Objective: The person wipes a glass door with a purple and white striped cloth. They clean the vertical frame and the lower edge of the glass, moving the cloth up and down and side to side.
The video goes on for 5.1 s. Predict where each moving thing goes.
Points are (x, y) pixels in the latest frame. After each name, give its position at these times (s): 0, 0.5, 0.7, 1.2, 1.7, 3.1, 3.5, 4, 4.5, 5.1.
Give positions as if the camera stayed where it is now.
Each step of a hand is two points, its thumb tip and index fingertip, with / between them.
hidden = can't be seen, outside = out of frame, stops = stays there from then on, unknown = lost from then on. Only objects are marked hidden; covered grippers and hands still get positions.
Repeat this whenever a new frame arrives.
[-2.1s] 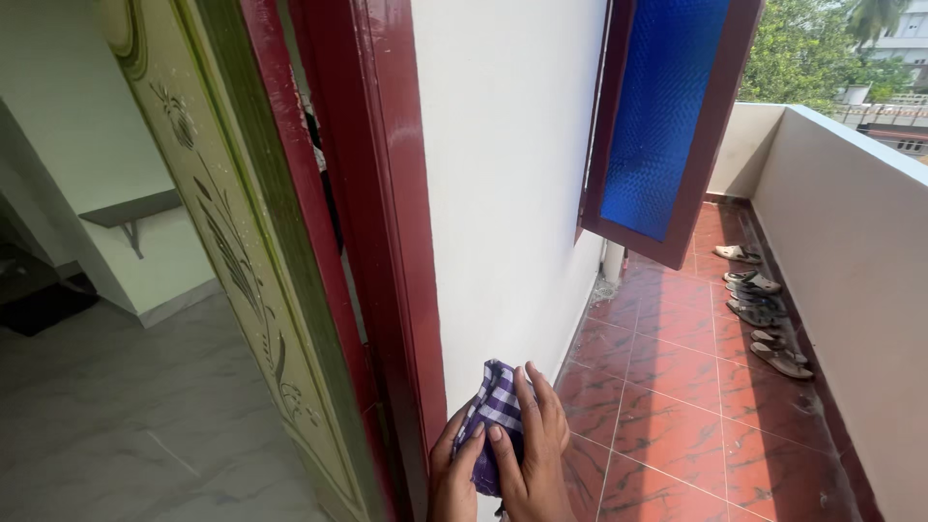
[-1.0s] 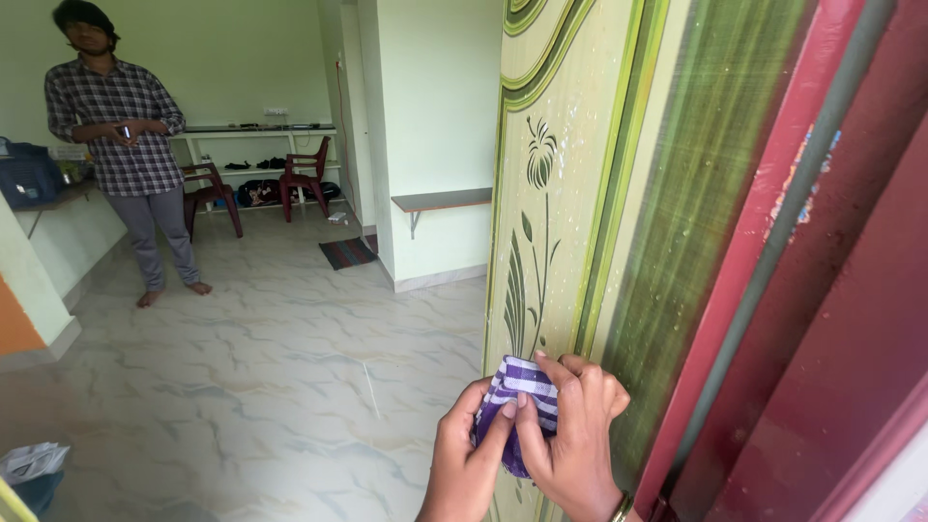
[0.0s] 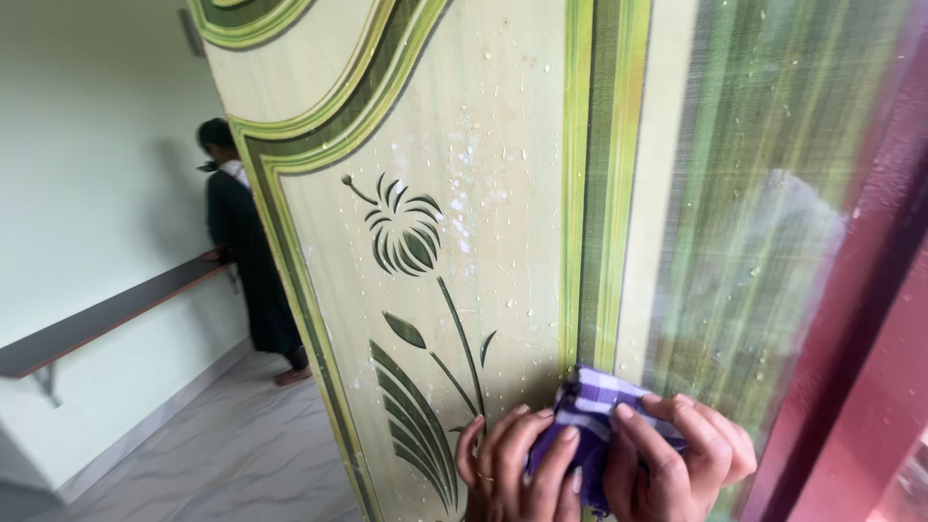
purple and white striped cloth: (597, 423) (634, 418) (663, 413) (676, 368) (701, 355) (511, 248) (540, 242) (631, 311) (694, 297) (712, 376)
left hand: (569, 472)/(563, 433) outside/(613, 431) (643, 505)/(625, 424) (667, 470)/(651, 390) (654, 448)/(666, 367) (502, 351)/(488, 280) (532, 355)/(533, 277) (596, 413)/(619, 339) (648, 408)/(679, 333) (657, 473)/(693, 404)
right hand: (619, 407)/(627, 409) (652, 414)/(670, 382) (646, 448)/(668, 407) (695, 419)/(703, 363) (689, 413)/(737, 356) (497, 309)/(516, 243) (537, 309)/(557, 242) (626, 370)/(656, 311) (680, 369)/(727, 305) (692, 434)/(742, 384)

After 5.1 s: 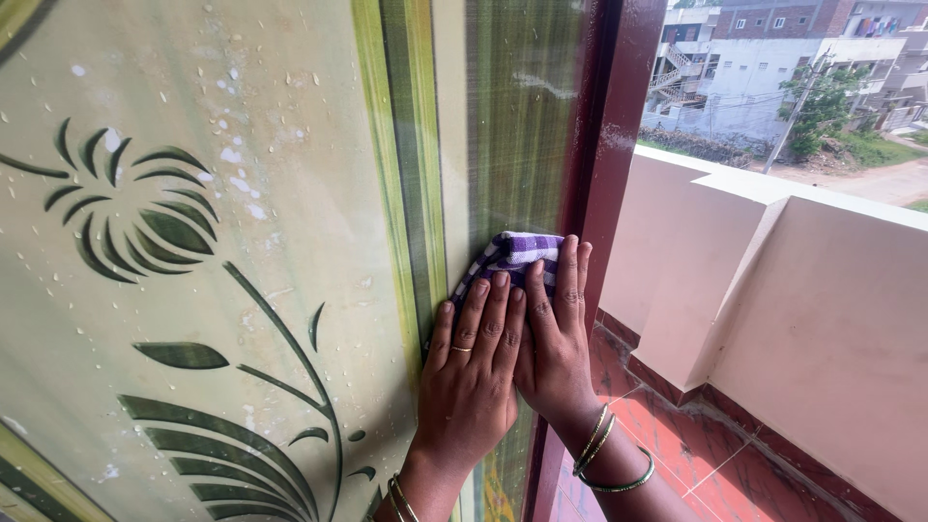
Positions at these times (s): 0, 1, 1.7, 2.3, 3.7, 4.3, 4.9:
purple and white striped cloth: (515, 262) (590, 217) (591, 222) (580, 280) (577, 314) stops
left hand: (502, 355)/(511, 288) (584, 308)/(595, 244) (596, 308)/(600, 245) (588, 358)/(589, 299) (574, 387)/(567, 333) (569, 401)/(568, 336) (569, 412)/(568, 339)
right hand: (515, 313)/(535, 259) (597, 273)/(624, 223) (593, 281)/(620, 225) (580, 332)/(604, 281) (554, 367)/(597, 315) (556, 372)/(578, 318) (560, 378)/(574, 323)

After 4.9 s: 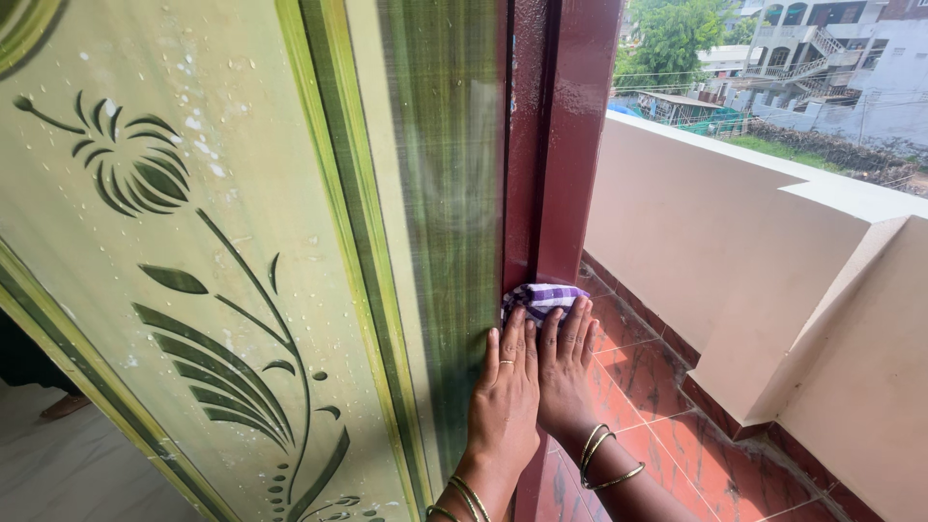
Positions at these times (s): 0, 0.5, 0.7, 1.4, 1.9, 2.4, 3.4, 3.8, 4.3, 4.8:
purple and white striped cloth: (542, 300) (540, 285) (542, 266) (549, 183) (548, 93) (562, 11) outside outside (566, 32) (558, 212)
left hand: (522, 392)/(529, 320) (527, 367)/(527, 304) (530, 347)/(530, 284) (546, 275)/(540, 206) (547, 208)/(536, 121) (557, 171)/(553, 49) (584, 19)/outside (580, 62)/outside (532, 172)/(535, 94) (524, 305)/(536, 244)
right hand: (524, 359)/(546, 307) (530, 340)/(559, 287) (523, 322)/(558, 267) (530, 253)/(564, 182) (535, 181)/(544, 101) (547, 118)/(588, 9) outside outside (541, 123)/(562, 31) (536, 269)/(539, 224)

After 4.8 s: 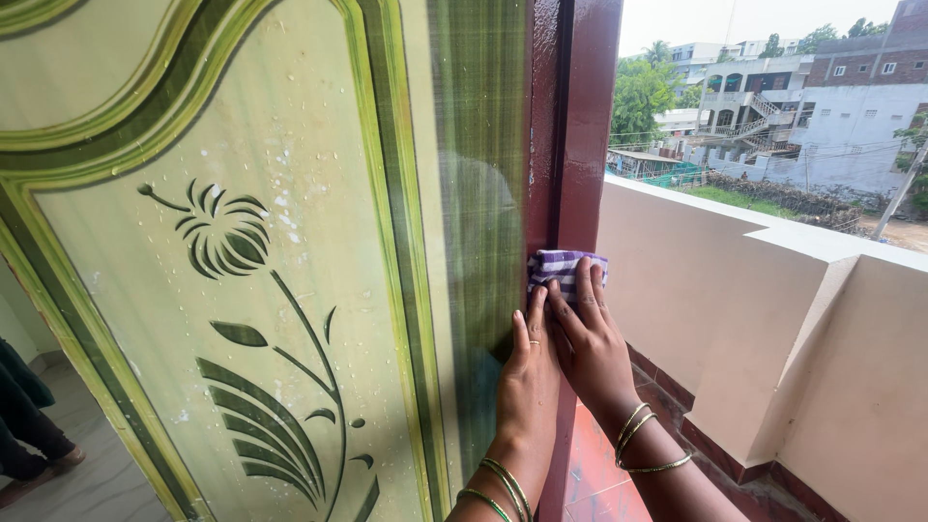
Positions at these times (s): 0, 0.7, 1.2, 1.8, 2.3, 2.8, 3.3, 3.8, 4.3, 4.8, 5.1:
purple and white striped cloth: (566, 273) (561, 342) (560, 380) (560, 421) (563, 439) (566, 461) (562, 461) (561, 461) (556, 491) (555, 495) (561, 508)
left hand: (540, 355)/(548, 300) (543, 414)/(548, 365) (543, 452)/(548, 404) (542, 485)/(543, 442) (549, 510)/(545, 471) (549, 521)/(548, 476) outside/(534, 499) outside/(528, 492) outside/(528, 515) outside/(557, 520) outside
right hand: (550, 322)/(551, 283) (554, 391)/(548, 357) (559, 423)/(546, 391) (557, 458)/(547, 428) (560, 467)/(562, 455) (560, 489)/(581, 468) (552, 465)/(582, 462) (551, 471)/(574, 450) (549, 498)/(562, 482) (556, 493)/(565, 482) (558, 513)/(567, 501)

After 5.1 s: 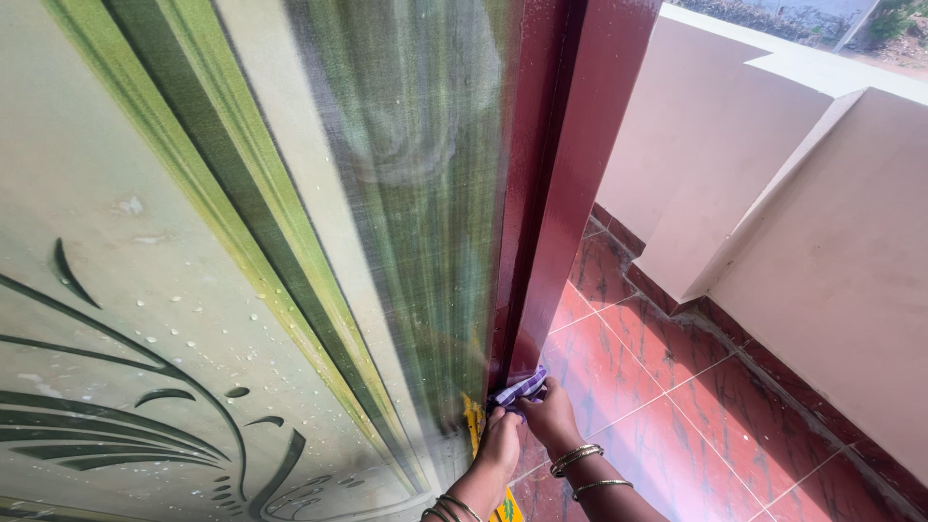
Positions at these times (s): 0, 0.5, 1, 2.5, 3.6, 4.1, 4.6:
purple and white striped cloth: (521, 390) (519, 404) (515, 400) (521, 387) (515, 400) (507, 419) (502, 434)
left hand: (518, 414)/(526, 402) (509, 429)/(519, 418) (511, 424)/(515, 400) (521, 402)/(528, 388) (530, 428)/(501, 411) (519, 452)/(503, 429) (509, 470)/(496, 444)
right hand: (518, 398)/(528, 384) (517, 410)/(536, 397) (514, 412)/(532, 390) (524, 388)/(547, 370) (496, 420)/(543, 387) (489, 442)/(537, 406) (489, 458)/(526, 424)

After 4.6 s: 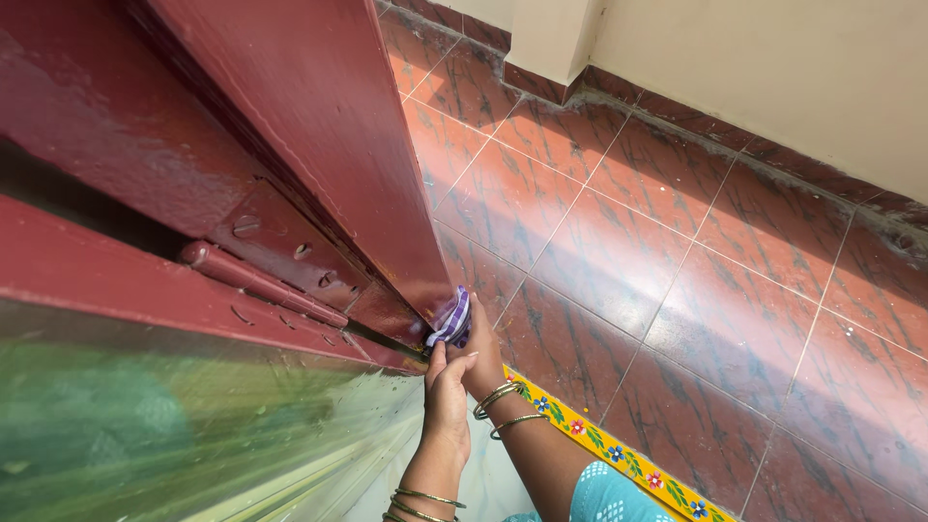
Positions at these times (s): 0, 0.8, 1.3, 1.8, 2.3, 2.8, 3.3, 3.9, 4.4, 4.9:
purple and white striped cloth: (451, 319) (456, 330) (460, 340) (460, 345) (453, 344) (447, 326) (435, 304) (420, 283) (403, 266) (372, 289)
left hand: (471, 357)/(450, 332) (468, 358)/(461, 336) (465, 363)/(450, 354) (465, 365)/(450, 359) (458, 372)/(438, 365) (458, 362)/(437, 340) (452, 345)/(431, 316) (454, 394)/(401, 328) (462, 406)/(383, 339) (484, 392)/(397, 325)
right hand: (451, 345)/(473, 292) (461, 348)/(467, 315) (465, 359)/(472, 328) (464, 363)/(471, 335) (455, 356)/(464, 327) (456, 342)/(461, 303) (442, 299)/(449, 295) (410, 307)/(420, 309) (385, 355)/(331, 315) (418, 332)/(351, 298)

